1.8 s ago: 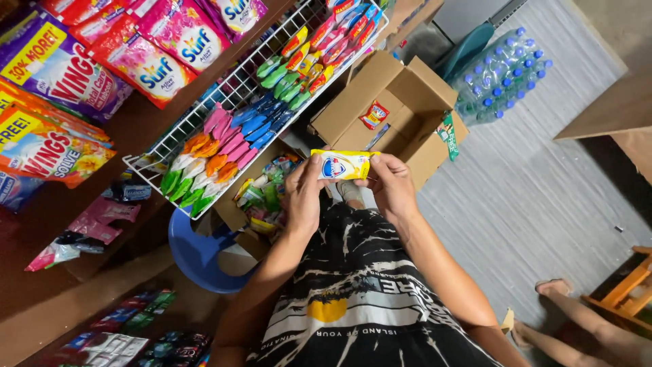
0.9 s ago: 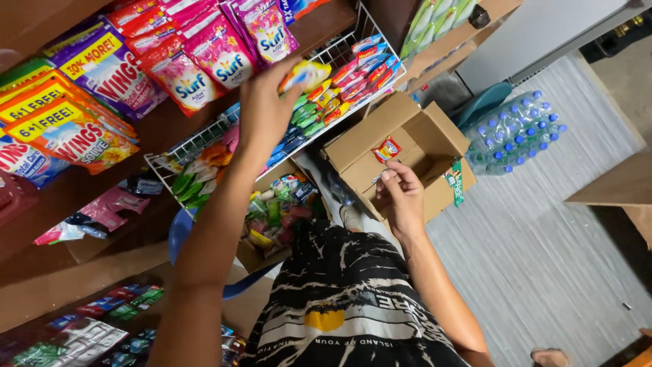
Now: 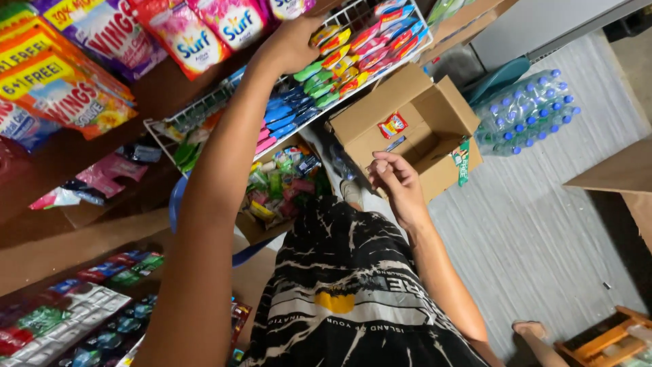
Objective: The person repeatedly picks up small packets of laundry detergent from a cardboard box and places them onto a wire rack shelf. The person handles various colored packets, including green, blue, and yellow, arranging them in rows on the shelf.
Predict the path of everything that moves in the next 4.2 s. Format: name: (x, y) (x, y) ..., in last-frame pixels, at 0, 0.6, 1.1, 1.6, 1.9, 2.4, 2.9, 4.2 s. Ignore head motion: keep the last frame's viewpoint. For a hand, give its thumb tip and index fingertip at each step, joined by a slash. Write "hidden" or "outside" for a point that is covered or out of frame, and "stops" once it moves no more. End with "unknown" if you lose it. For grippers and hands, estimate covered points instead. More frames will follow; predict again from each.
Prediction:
yellow soap packet: hidden hidden hidden hidden hidden hidden (292, 183) (283, 35)
left hand: (315, 49)/(323, 24) (305, 156)/(299, 159) (290, 193)/(289, 188) (291, 189)/(280, 176) (291, 190)/(279, 174) (281, 185)/(268, 181) (289, 191)/(286, 176) (276, 50)/(275, 17)
right hand: (382, 167)/(375, 158) (352, 180)/(345, 187) (314, 195)/(317, 209) (310, 197)/(311, 198) (314, 200)/(314, 197) (313, 197)/(312, 195) (315, 184)/(316, 178) (361, 169)/(352, 162)

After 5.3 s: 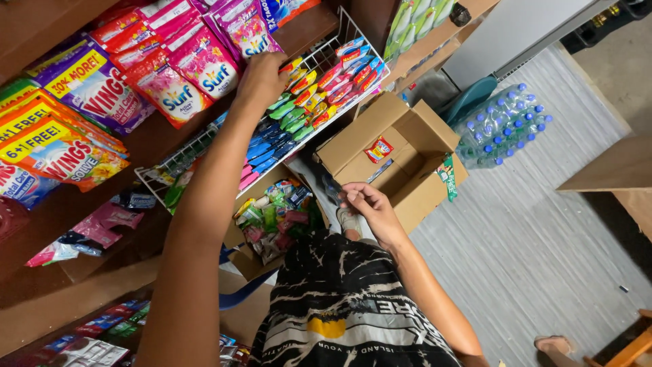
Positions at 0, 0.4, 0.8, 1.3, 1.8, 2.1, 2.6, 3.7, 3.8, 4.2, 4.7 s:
yellow soap packet: (291, 66) (268, 59) stops
blue detergent bar packet: (298, 195) (298, 195) (298, 195) (298, 195) (298, 195) (298, 195) hidden (320, 183) (317, 189) (292, 198) (264, 87)
left hand: (286, 71)/(284, 56) (282, 77)/(274, 56) (302, 162)/(298, 139) (307, 207)/(306, 193) (313, 181)/(307, 175) (317, 187)/(317, 170) (308, 188)/(305, 176) (316, 203)/(320, 191) (311, 208)/(320, 198) (305, 207)/(301, 188) (275, 87)/(272, 70)
right hand: (352, 194)/(344, 189) (347, 196)/(338, 192) (346, 196)/(339, 191) (340, 213)/(336, 209) (338, 212)/(335, 209) (339, 216)/(337, 212) (345, 226)/(342, 222) (349, 197)/(337, 201) (345, 192)/(333, 196) (331, 197)/(326, 190) (337, 201)/(333, 190)

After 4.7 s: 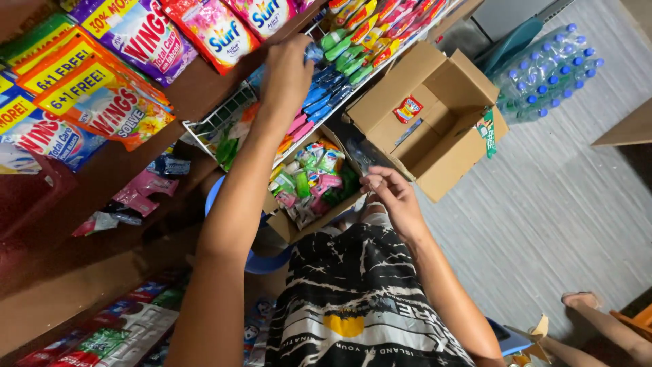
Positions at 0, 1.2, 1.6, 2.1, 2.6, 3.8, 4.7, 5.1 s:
light green soap packet: hidden (329, 139) (332, 147) (335, 156) (348, 175) (357, 170) (296, 47) (303, 24)
left hand: (311, 57)/(309, 39) (336, 154)/(332, 151) (332, 156)/(322, 146) (343, 166)/(333, 154) (329, 172)/(337, 168) (342, 172)/(337, 153) (296, 53)/(291, 41) (302, 55)/(293, 37)
right hand: (375, 181)/(369, 170) (377, 183)/(370, 183) (379, 193)/(374, 193) (379, 198)/(373, 197) (369, 187)/(359, 187) (389, 169)/(382, 168) (390, 170)/(383, 163) (383, 169)/(375, 165)

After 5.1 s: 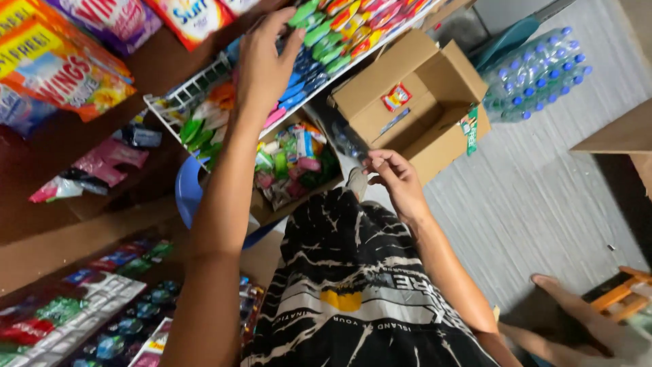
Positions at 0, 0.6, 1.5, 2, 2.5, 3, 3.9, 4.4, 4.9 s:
light green soap packet: hidden hidden hidden (289, 153) (335, 163) (325, 155) outside hidden hidden
left hand: (302, 34)/(293, 13) (303, 155)/(298, 164) (283, 137)/(280, 128) (293, 163)/(294, 154) (319, 195)/(327, 184) (324, 154)/(325, 134) outside unknown
right hand: (378, 162)/(370, 156) (360, 170)/(353, 168) (338, 197)/(335, 193) (334, 180)/(327, 182) (342, 161)/(336, 153) (332, 165)/(338, 140) (345, 164)/(349, 143) (345, 166)/(344, 154) (350, 185)/(349, 165)

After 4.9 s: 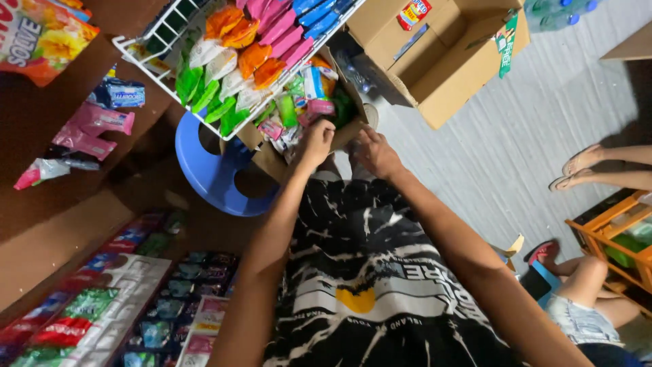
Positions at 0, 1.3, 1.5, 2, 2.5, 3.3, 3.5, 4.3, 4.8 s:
bright green detergent bar packet: hidden (346, 107) (340, 136) (253, 230) outside outside outside outside outside
left hand: (334, 131)/(334, 129) (340, 121)/(324, 98) (340, 150)/(332, 130) (267, 214)/(243, 188) outside outside outside outside (202, 188)/(196, 169)
right hand: (359, 159)/(357, 136) (367, 129)/(363, 117) (363, 122)/(353, 110) (289, 193)/(275, 176) (257, 185)/(248, 165) (232, 179)/(224, 165) (231, 180)/(224, 165) (242, 180)/(236, 168) (316, 162)/(311, 151)

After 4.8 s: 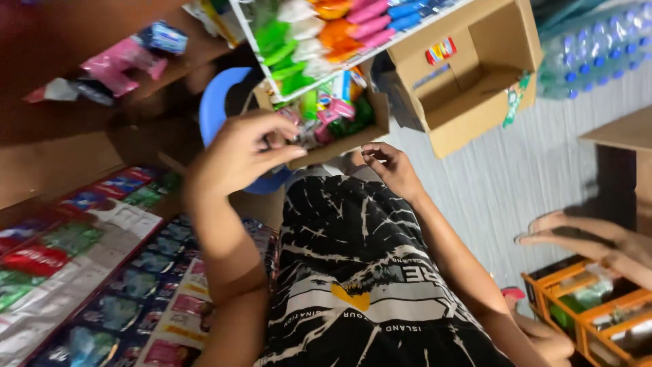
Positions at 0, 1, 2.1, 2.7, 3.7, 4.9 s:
bright green detergent bar packet: hidden hidden (390, 138) outside outside hidden
left hand: (300, 153)/(295, 134) (336, 123)/(321, 127) (364, 139)/(370, 131) outside outside (57, 34)/(44, 29)
right hand: (368, 159)/(364, 149) (398, 161)/(391, 155) (429, 119)/(405, 114) (369, 148)/(354, 135) (205, 163)/(171, 108) (329, 137)/(323, 124)

